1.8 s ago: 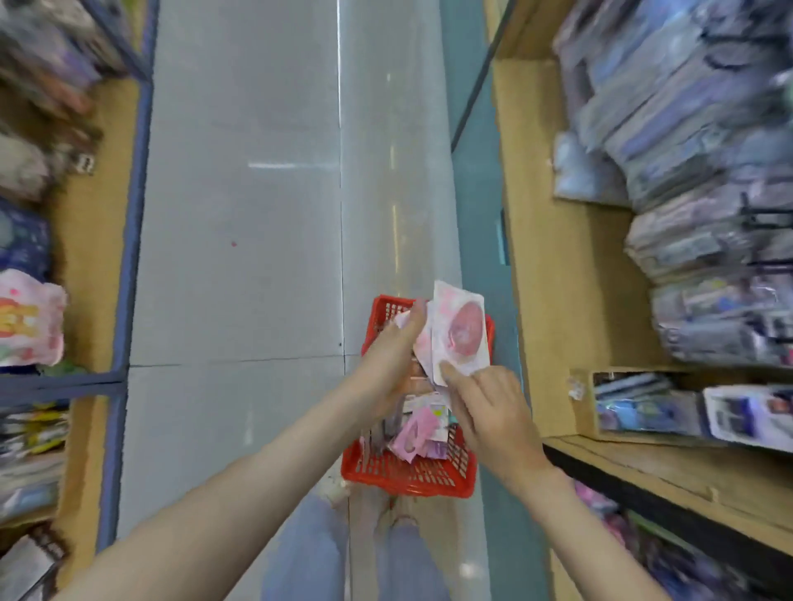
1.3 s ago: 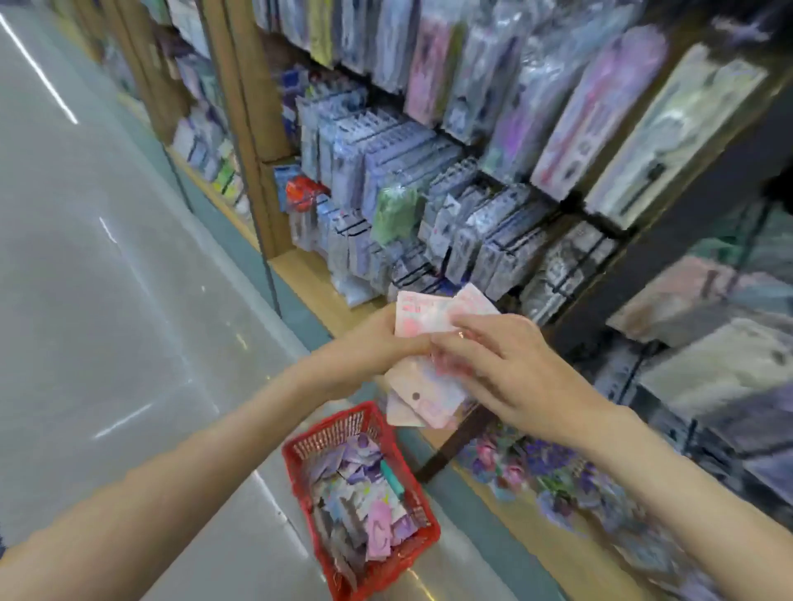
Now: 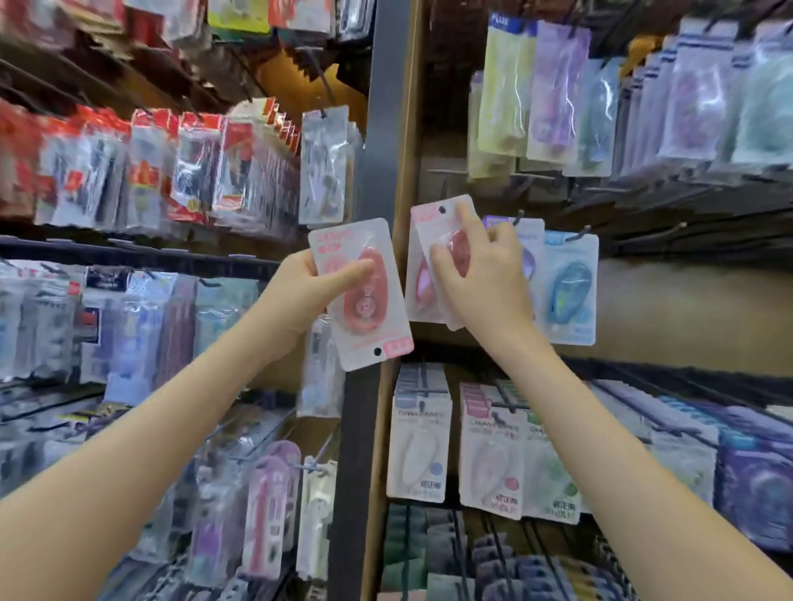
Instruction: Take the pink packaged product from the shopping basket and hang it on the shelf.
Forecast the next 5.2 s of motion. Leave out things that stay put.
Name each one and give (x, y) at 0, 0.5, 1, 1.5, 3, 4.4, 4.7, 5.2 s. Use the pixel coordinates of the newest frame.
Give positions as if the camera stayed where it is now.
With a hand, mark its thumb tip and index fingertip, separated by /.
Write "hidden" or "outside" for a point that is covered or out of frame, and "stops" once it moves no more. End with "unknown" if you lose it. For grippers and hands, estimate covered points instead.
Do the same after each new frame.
pink correction tape blister pack: (451, 260) (445, 265) (445, 260) (439, 270) (420, 272) hidden hidden hidden
pink correction tape blister pack: (362, 294) (351, 282) (340, 284) (344, 266) (452, 260) (427, 281) stops
left hand: (370, 259)/(370, 254) (352, 246)/(357, 242) (332, 238)/(338, 235) (336, 224)/(341, 223) (394, 280)/(394, 230) (369, 353)/(367, 299) outside unknown
right hand: (439, 240)/(464, 196) (424, 242)/(460, 203) (423, 239)/(460, 200) (408, 261)/(455, 209) (436, 240)/(455, 190) (389, 320)/(421, 264) outside/(260, 554) outside

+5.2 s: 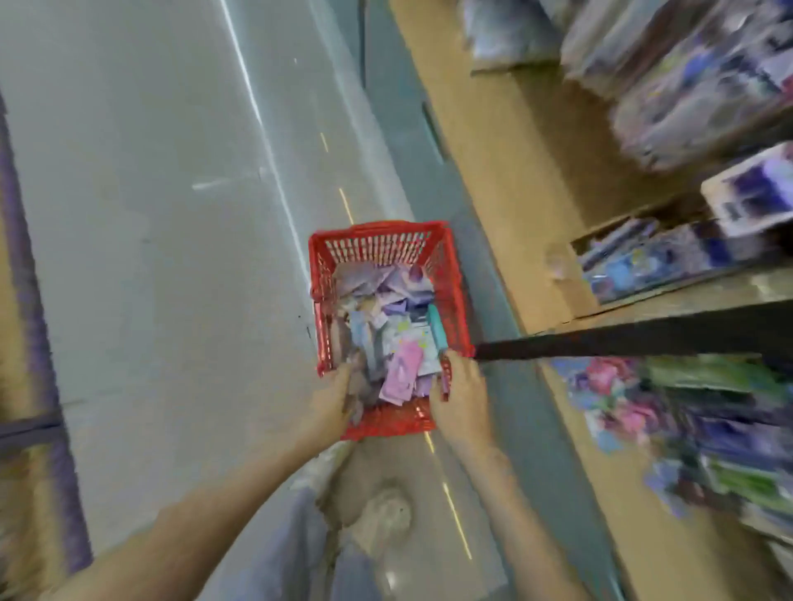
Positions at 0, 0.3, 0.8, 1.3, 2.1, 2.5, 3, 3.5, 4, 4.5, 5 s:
pink correction tape box: (401, 372) (401, 372) (413, 356) (541, 328) hidden hidden hidden hidden hidden hidden hidden
gray correction tape box: hidden (371, 342) (382, 325) (466, 307) hidden hidden hidden hidden hidden hidden hidden
left hand: (341, 403)/(350, 373) (373, 375)/(375, 358) (373, 355)/(388, 315) (447, 357)/(464, 313) unknown
right hand: (434, 385)/(438, 366) (403, 381)/(419, 355) (411, 366)/(428, 334) (518, 360)/(558, 294) unknown

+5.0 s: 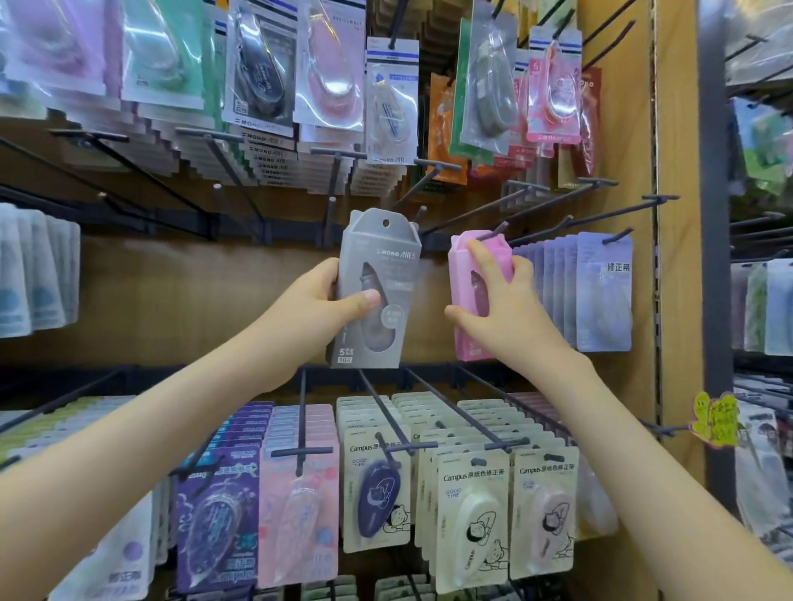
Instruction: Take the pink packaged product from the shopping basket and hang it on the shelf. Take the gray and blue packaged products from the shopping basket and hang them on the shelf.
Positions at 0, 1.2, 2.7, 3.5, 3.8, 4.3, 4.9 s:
gray correction tape box: (375, 289) (419, 288) hidden hidden hidden hidden hidden
left hand: (381, 290)/(377, 264) (422, 284)/(387, 248) unknown
right hand: (447, 301)/(476, 232) (423, 270)/(421, 220) unknown

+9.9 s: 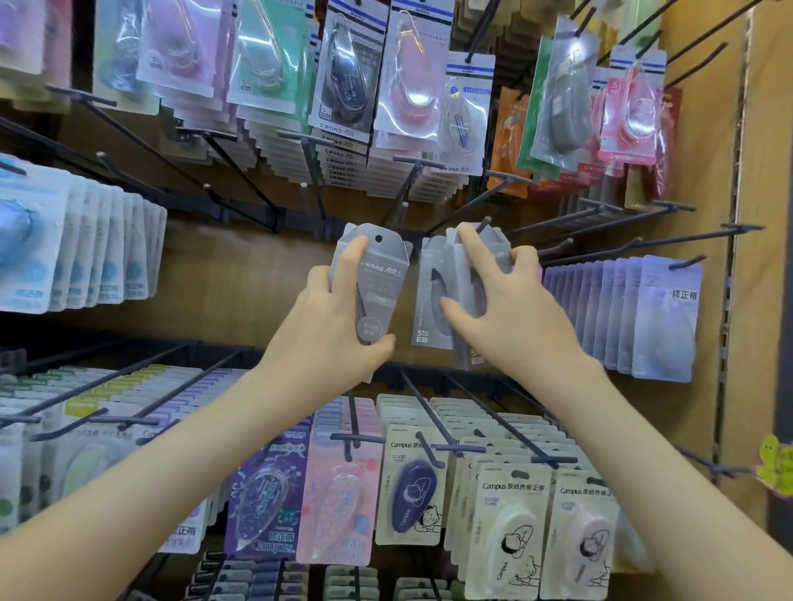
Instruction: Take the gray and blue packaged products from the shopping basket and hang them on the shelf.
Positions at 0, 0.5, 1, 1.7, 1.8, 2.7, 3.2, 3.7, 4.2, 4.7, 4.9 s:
gray correction tape box: (477, 296) (439, 289) hidden hidden hidden hidden hidden hidden hidden hidden hidden
gray correction tape box: (373, 292) (387, 301) (482, 276) (450, 292) (454, 295) hidden hidden hidden hidden hidden hidden
left hand: (395, 333)/(366, 233) (413, 336)/(386, 234) (520, 307)/(488, 202) (466, 309)/(439, 231) (460, 304)/(437, 229) unknown
right hand: (440, 292)/(466, 214) (440, 269)/(451, 238) (502, 245)/(502, 230) (461, 274)/(477, 244) (463, 277)/(490, 233) unknown

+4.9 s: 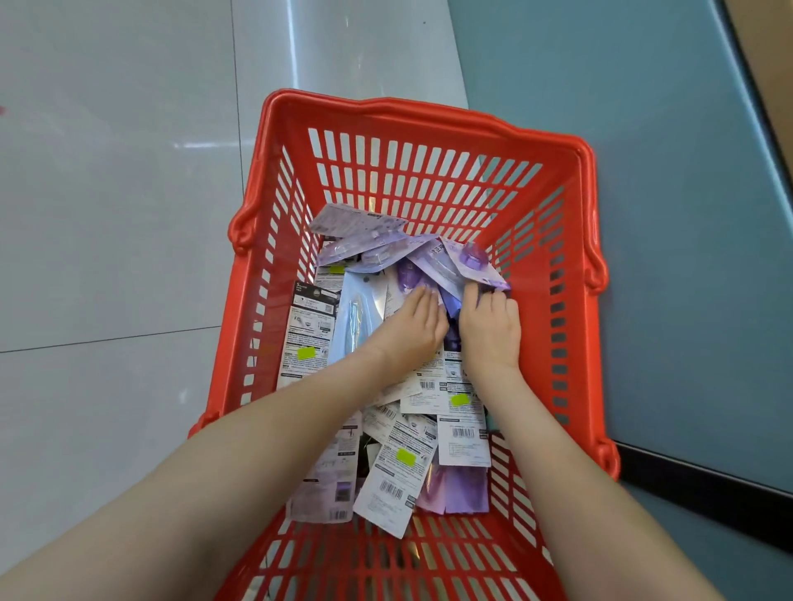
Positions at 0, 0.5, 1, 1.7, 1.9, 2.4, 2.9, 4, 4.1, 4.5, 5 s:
blue-purple correction tape box: hidden (406, 346) (422, 353) hidden hidden hidden hidden hidden hidden hidden hidden
left hand: (430, 330)/(430, 308) (411, 391)/(405, 380) (412, 367)/(400, 317) unknown
right hand: (482, 320)/(481, 298) (436, 416)/(455, 401) (445, 375)/(487, 323) unknown

